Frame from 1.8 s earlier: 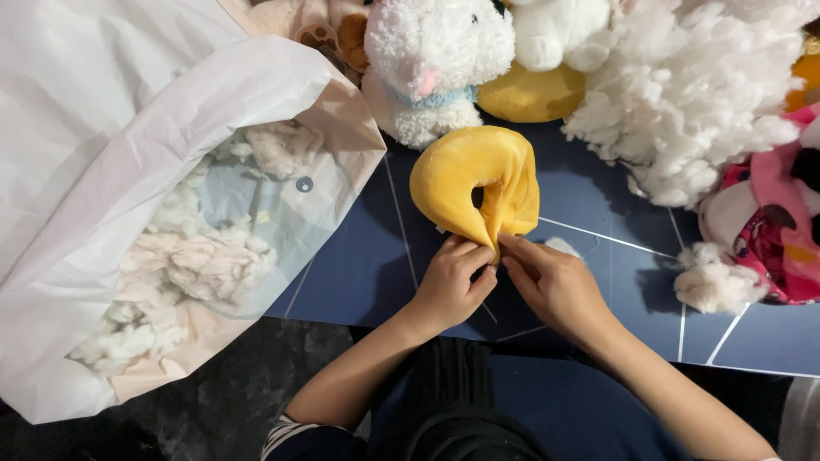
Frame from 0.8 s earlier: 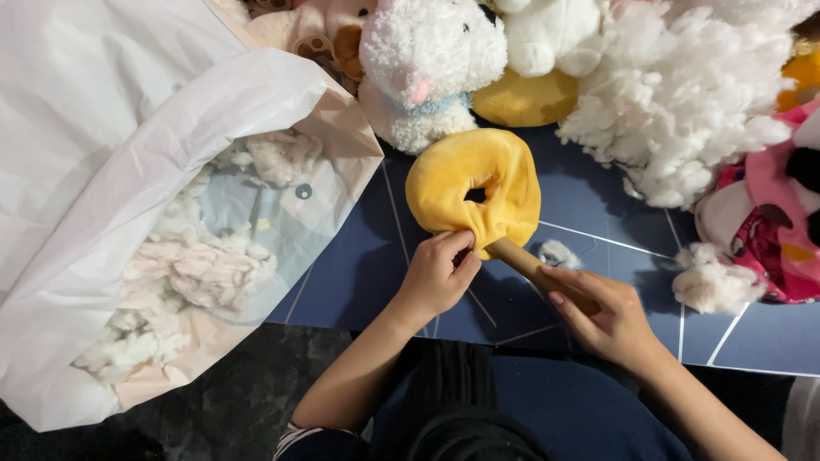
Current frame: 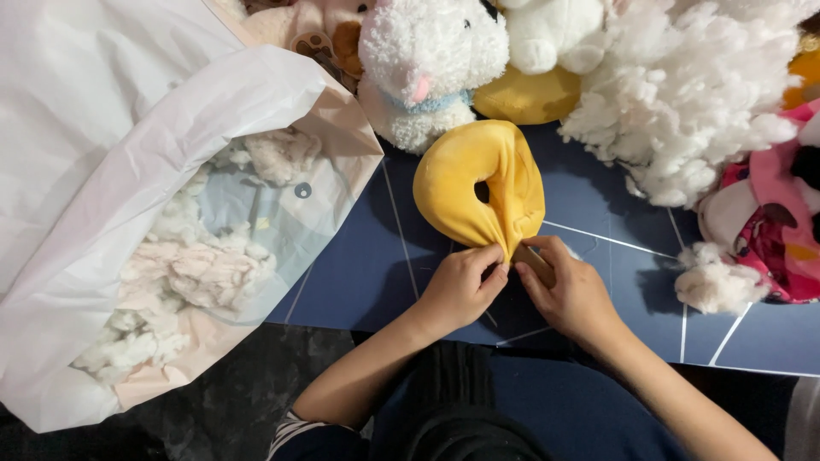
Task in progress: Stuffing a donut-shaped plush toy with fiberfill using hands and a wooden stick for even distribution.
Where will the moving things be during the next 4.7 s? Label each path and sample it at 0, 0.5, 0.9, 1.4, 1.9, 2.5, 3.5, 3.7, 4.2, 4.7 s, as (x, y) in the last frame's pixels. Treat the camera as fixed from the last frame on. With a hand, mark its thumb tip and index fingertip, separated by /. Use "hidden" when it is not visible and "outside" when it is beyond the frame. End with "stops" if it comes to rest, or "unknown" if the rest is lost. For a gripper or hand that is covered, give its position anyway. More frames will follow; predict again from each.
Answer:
yellow donut plush: (479, 184) (485, 186) (487, 188) (489, 192) (486, 199) (465, 204) (459, 218) (451, 217) stops
wooden stick: (536, 265) (593, 259) (627, 194) (578, 182) stops
small fiberfill tuft: (558, 254) (558, 254) (558, 254) (558, 254) (558, 254) (558, 254) hidden hidden (524, 203) (596, 185)
left hand: (509, 263)/(499, 277) (470, 207)/(475, 192) (465, 208)/(471, 173) (474, 220)/(469, 164) (457, 195)/(459, 183) (431, 174)/(427, 145) (421, 169)/(418, 173) (415, 163)/(410, 168) (413, 159)/(409, 164) (418, 161)/(416, 164)
right hand: (518, 269)/(525, 246) (618, 280)/(617, 268) (663, 242)/(665, 211) (597, 224)/(611, 203) (604, 206)/(611, 194) (621, 202)/(621, 206) (493, 222)/(489, 225) (494, 245)/(508, 251) (522, 227)/(506, 190) (594, 172)/(583, 185)

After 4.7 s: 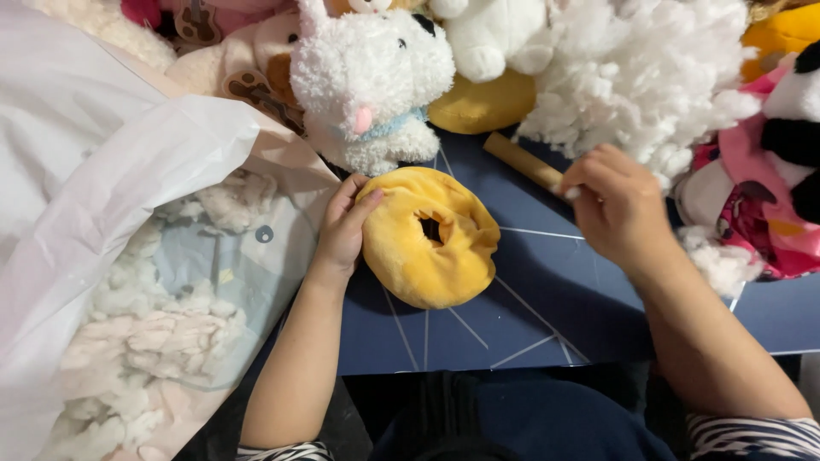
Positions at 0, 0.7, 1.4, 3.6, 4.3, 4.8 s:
yellow donut plush: (429, 237) (429, 238) (429, 239) (437, 233) (435, 263) (441, 287)
round clump of fiberfill: (720, 262) (720, 262) (691, 247) (789, 64) (479, 213) (444, 249)
left hand: (383, 189)/(381, 191) (381, 192)/(373, 200) (380, 193)/(375, 200) (397, 175)/(397, 173) (398, 186)/(383, 222) (436, 241)/(442, 219)
right hand: (567, 177)/(558, 192) (671, 168)/(680, 170) (693, 265)/(691, 239) (750, 60)/(744, 54) (487, 218)/(478, 189) (462, 258)/(441, 252)

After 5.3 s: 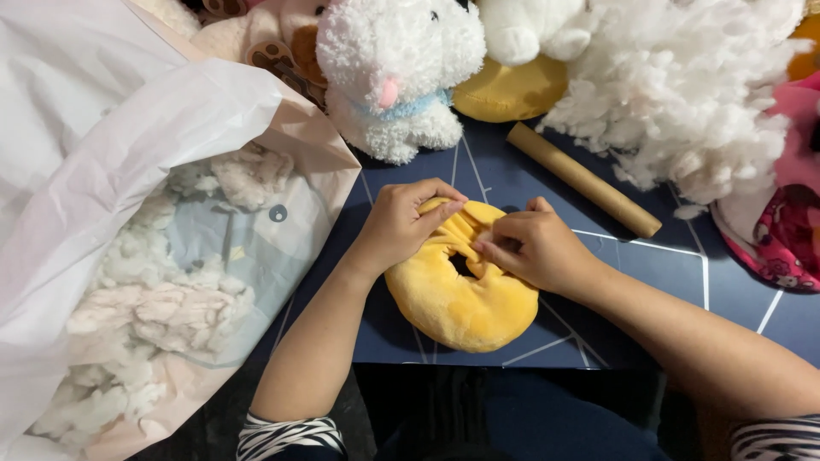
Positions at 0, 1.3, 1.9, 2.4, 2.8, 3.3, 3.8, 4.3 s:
yellow donut plush: (461, 275) (471, 267) (474, 265) (475, 258) (475, 263) (471, 252) (469, 255) (470, 264)
round clump of fiberfill: hidden hidden hidden (519, 214) (511, 234) (524, 209) hidden hidden
left hand: (457, 203)/(464, 201) (467, 215)/(466, 185) (462, 189)/(462, 187) (464, 197)/(465, 193) (460, 211)/(456, 169) (431, 198)/(431, 188) (445, 189)/(454, 184) (452, 218)/(452, 212)
right hand: (478, 250)/(499, 255) (479, 238)/(478, 236) (500, 250)/(515, 251) (503, 224)/(505, 192) (483, 261)/(490, 225) (512, 221)/(515, 200) (496, 226)/(505, 228) (495, 225)/(500, 221)

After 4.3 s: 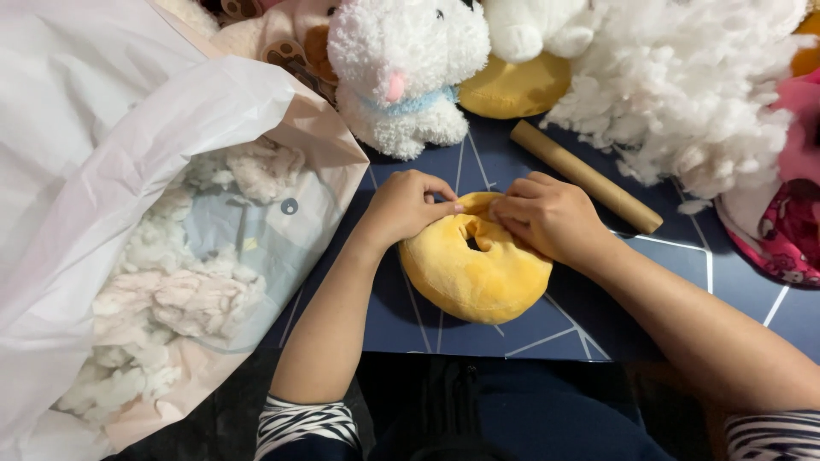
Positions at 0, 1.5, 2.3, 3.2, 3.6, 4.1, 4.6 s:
yellow donut plush: (474, 256) (473, 224) (481, 233) (480, 237) (487, 231) (484, 240) (507, 148)
left hand: (456, 211)/(456, 206) (451, 151)/(453, 152) (451, 164)/(451, 165) (446, 159)/(445, 155) (451, 166)/(451, 165) (454, 169)/(454, 168) (435, 162)/(432, 131)
right hand: (499, 219)/(504, 215) (493, 208)/(487, 191) (509, 212)/(520, 226) (492, 237)/(529, 241) (513, 176)/(517, 157) (491, 239)/(533, 233) (509, 189)/(520, 193)

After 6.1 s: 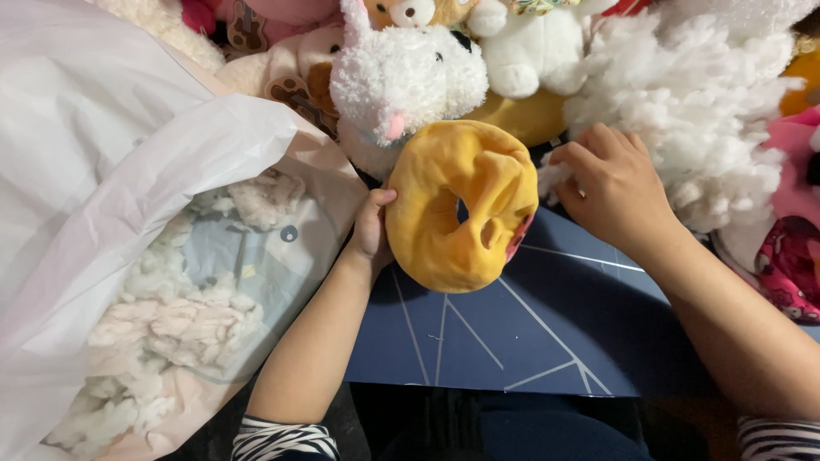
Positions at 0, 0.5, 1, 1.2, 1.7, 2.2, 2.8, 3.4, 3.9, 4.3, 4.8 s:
yellow donut plush: (461, 205) (465, 205) (464, 202) (463, 202) (463, 212) (449, 202) (447, 218) (431, 226) (437, 231) (442, 243) (471, 233)
fluffy wad of fiberfill: (559, 174) (581, 153) (524, 193) (515, 201) (510, 218) (503, 219) (486, 243) (471, 263) (478, 277) (490, 290) (517, 289)
left hand: (396, 191)/(428, 180) (404, 181)/(422, 152) (414, 189)/(422, 152) (420, 196)/(427, 152) (420, 204)/(424, 162) (402, 206)/(409, 159) (405, 222)/(422, 168) (386, 171)/(432, 176) (394, 175)/(431, 188) (411, 177)/(451, 195) (430, 177)/(450, 188)
right hand: (571, 176)/(559, 161) (577, 155)/(585, 123) (503, 235)/(508, 214) (481, 251)/(497, 216) (512, 260)/(495, 245) (491, 270)/(509, 197) (473, 272)/(497, 270) (512, 266)/(506, 235) (465, 322)/(462, 264) (497, 266)/(496, 265) (541, 190)/(551, 225)

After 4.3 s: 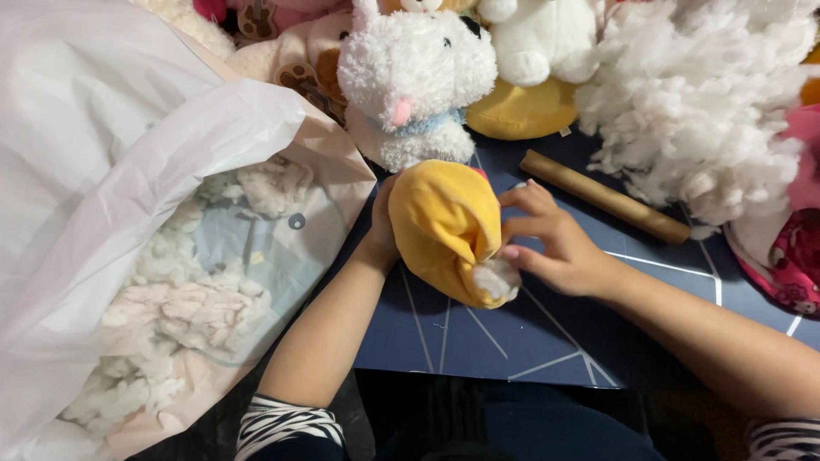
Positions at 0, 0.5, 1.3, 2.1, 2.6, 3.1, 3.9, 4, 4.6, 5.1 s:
yellow donut plush: (448, 230) (478, 221) (534, 182) (528, 194) (519, 192) (521, 199) (523, 192) (523, 193) (511, 223) (517, 216)
fluffy wad of fiberfill: (496, 278) (523, 277) (509, 189) (488, 219) (485, 204) (497, 211) (518, 249) (513, 244) hidden hidden
left hand: (418, 163)/(459, 181) (437, 164)/(458, 176) (470, 242)/(472, 199) (506, 243)/(467, 243) (480, 223)/(481, 238) (511, 256)/(495, 247) (499, 251)/(521, 226) (516, 269)/(512, 227) (469, 239)/(461, 184) (463, 235)/(472, 170)
right hand: (503, 254)/(502, 254) (550, 177)/(559, 213) (579, 163)/(588, 121) (559, 190)/(545, 187) (549, 198)/(539, 197) (554, 199)/(536, 199) (541, 200)/(528, 193) (537, 201)/(524, 194) (500, 275)/(479, 278) (520, 272)/(500, 269)

